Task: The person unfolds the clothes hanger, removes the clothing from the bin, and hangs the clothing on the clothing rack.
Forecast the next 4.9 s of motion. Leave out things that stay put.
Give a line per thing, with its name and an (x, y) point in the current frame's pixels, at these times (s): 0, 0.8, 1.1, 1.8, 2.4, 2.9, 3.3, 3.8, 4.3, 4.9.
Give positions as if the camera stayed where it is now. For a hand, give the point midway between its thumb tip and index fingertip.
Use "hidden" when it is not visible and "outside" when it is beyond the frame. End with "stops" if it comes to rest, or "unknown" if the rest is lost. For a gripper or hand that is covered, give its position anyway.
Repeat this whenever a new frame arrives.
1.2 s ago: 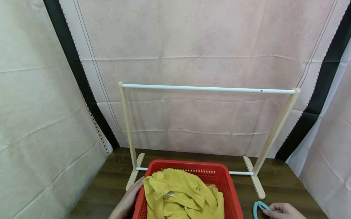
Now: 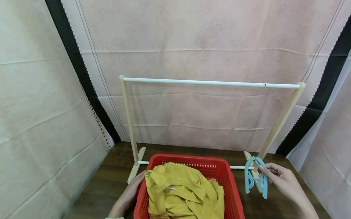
teal folding clothes hanger: (256, 168) (230, 156) (222, 155) (215, 153) (211, 153) (198, 156) (191, 156) (195, 154) (194, 151) (195, 149)
left hand: (146, 171) (146, 171) (147, 170) (142, 164) (157, 159) (188, 164) (185, 163) (187, 162) (185, 161) (184, 160)
right hand: (259, 168) (234, 157) (227, 157) (219, 157) (215, 158) (202, 161) (197, 166) (200, 164) (201, 162) (204, 160)

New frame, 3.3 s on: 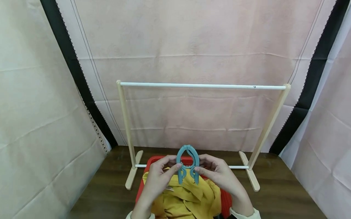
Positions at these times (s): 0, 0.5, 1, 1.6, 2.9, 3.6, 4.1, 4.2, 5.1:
teal folding clothes hanger: (188, 156) (190, 153) (190, 151) (190, 149) (193, 145) (191, 148) (190, 150) (191, 150) (191, 165)
left hand: (181, 163) (184, 162) (181, 161) (181, 160) (173, 158) (164, 153) (160, 151) (160, 151) (162, 155)
right hand: (194, 165) (196, 163) (197, 161) (200, 160) (210, 155) (212, 155) (212, 158) (212, 158) (214, 167)

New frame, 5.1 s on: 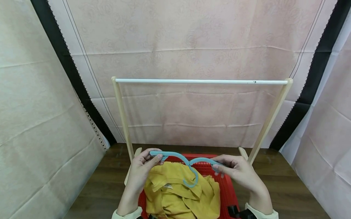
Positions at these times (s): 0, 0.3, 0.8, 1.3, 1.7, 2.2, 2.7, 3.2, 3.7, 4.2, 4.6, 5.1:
teal folding clothes hanger: (189, 164) (190, 166) (191, 170) (191, 165) (191, 167) (191, 168) (189, 168) (188, 167) (188, 156) (188, 155) (187, 153) (188, 151)
left hand: (160, 153) (161, 154) (163, 155) (161, 154) (162, 154) (162, 155) (160, 154) (159, 155) (161, 157) (162, 160) (161, 158) (157, 154)
right hand: (213, 165) (213, 166) (212, 164) (216, 153) (215, 153) (214, 153) (213, 156) (213, 158) stops

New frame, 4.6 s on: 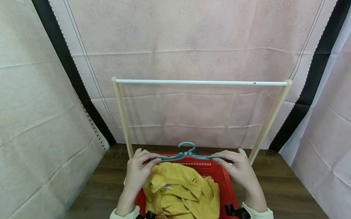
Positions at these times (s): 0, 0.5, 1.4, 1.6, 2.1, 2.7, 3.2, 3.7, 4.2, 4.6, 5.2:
teal folding clothes hanger: (187, 154) (188, 152) (188, 151) (189, 151) (191, 148) (191, 145) (191, 143) (188, 144) (189, 143) (187, 142) (187, 135)
left hand: (160, 159) (156, 154) (157, 153) (155, 152) (149, 150) stops
right hand: (212, 159) (213, 159) (214, 159) (214, 158) (215, 157) (215, 156) (217, 151) (225, 145) (221, 147) (219, 149) (227, 144)

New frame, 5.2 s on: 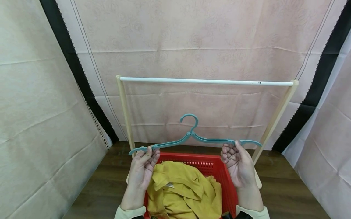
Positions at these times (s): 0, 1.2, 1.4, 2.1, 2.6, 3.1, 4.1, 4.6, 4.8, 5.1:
teal folding clothes hanger: (190, 134) (185, 131) (193, 142) (212, 158) (230, 159) (235, 164) (241, 165) (234, 164) (237, 168) (237, 169)
left hand: (150, 148) (144, 146) (150, 149) (163, 154) (158, 177) (161, 183) (156, 159) (164, 161) stops
right hand: (231, 144) (228, 146) (225, 147) (208, 160) (226, 162) (234, 165) (239, 167) (233, 166) (234, 169) (235, 171)

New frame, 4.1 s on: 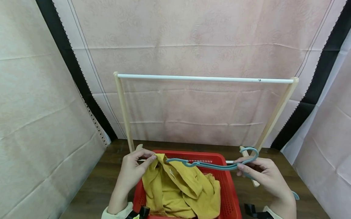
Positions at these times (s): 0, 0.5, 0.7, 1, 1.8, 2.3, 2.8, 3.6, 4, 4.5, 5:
teal folding clothes hanger: (240, 163) (233, 163) (236, 166) (236, 168) (208, 167) (203, 167) (196, 167) (199, 167) (194, 171) (193, 177) (182, 161)
mustard yellow shirt: (181, 187) (181, 187) (181, 187) (181, 188) (183, 191) (185, 191) (181, 193) (178, 191) (177, 197) (179, 198) (175, 196)
left hand: (155, 157) (163, 159) (164, 159) (164, 159) (170, 161) (181, 164) (187, 170) (180, 166) (188, 171) (190, 172) (179, 164)
right hand: (238, 166) (232, 165) (233, 168) (234, 170) (206, 170) (200, 168) (192, 169) (192, 169) (188, 174) (187, 177) (194, 163)

